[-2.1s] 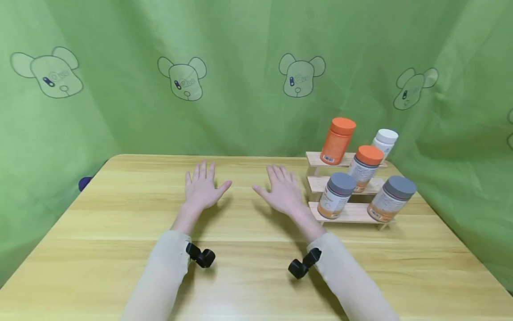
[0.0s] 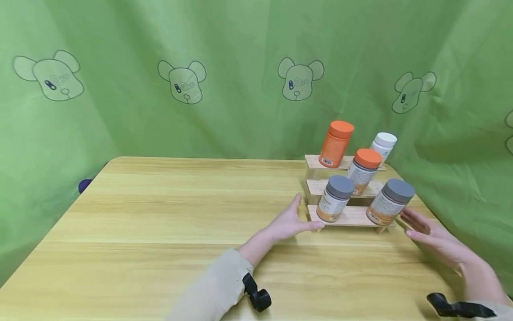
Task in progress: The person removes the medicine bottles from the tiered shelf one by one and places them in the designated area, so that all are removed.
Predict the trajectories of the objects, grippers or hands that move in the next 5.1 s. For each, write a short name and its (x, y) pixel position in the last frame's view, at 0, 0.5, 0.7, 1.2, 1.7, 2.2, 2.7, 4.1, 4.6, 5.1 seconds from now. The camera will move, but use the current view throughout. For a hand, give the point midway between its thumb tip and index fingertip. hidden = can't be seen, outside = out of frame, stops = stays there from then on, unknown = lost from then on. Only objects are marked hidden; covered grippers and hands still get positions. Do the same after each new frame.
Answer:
three-tier wooden shelf: (347, 193) (347, 193) (347, 193) (343, 193) (324, 193) (307, 193) (291, 193) (278, 193) stops
all-orange bottle: (337, 144) (337, 144) (336, 144) (333, 144) (315, 144) (296, 144) (280, 144) (265, 144) stops
small white bottle: (382, 149) (382, 149) (382, 148) (379, 149) (361, 150) (342, 150) (326, 150) (312, 150) stops
gray bottle with orange cap: (363, 172) (363, 172) (364, 172) (360, 172) (340, 172) (320, 172) (303, 172) (288, 173) stops
left hand: (322, 206) (328, 215) (329, 215) (325, 216) (304, 215) (285, 215) (269, 217) (250, 206) (236, 161) (252, 133)
right hand: (414, 215) (404, 218) (404, 219) (403, 223) (385, 222) (368, 224) (354, 224) (339, 225) stops

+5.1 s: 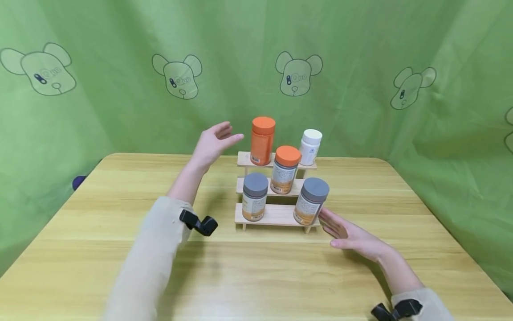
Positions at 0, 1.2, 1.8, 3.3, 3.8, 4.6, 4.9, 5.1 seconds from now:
all-orange bottle: (262, 141) (263, 142) (259, 135) (154, 165) (147, 172) (150, 173) stops
left hand: (249, 129) (279, 127) (274, 120) (169, 151) (160, 157) (162, 160) (159, 159) (158, 155)

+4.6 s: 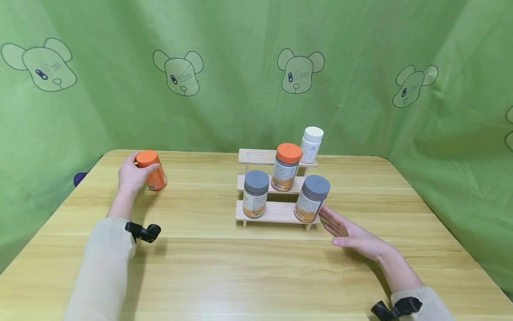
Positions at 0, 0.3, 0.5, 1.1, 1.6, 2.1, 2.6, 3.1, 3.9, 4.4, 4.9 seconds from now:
small white bottle: (311, 144) (311, 144) (311, 144) (311, 144) (311, 144) (311, 144) (311, 144) (311, 144) (312, 146) (315, 142) (309, 123)
left hand: (163, 157) (160, 156) (159, 152) (174, 127) (230, 111) (276, 110) (306, 115) (324, 118) (327, 135) (328, 131) (322, 112)

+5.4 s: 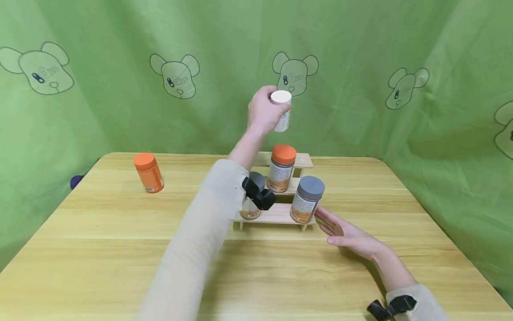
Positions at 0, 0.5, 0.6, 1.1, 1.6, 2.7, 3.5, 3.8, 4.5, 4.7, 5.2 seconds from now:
small white bottle: (281, 111) (237, 112) (229, 116) (207, 140) (195, 159) (186, 176) stops
left hand: (294, 98) (250, 100) (241, 104) (220, 130) (208, 151) (199, 167) (195, 161) (194, 152) (223, 136) (239, 134) (274, 138)

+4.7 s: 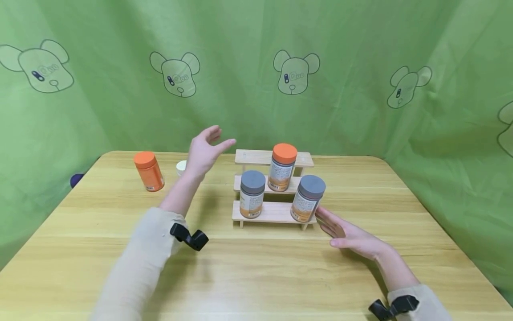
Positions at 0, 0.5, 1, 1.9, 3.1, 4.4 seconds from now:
gray bottle with orange cap: (281, 168) (281, 168) (281, 168) (282, 168) (276, 150) (200, 143)
left hand: (239, 133) (274, 137) (290, 146) (298, 153) (290, 135) (211, 128)

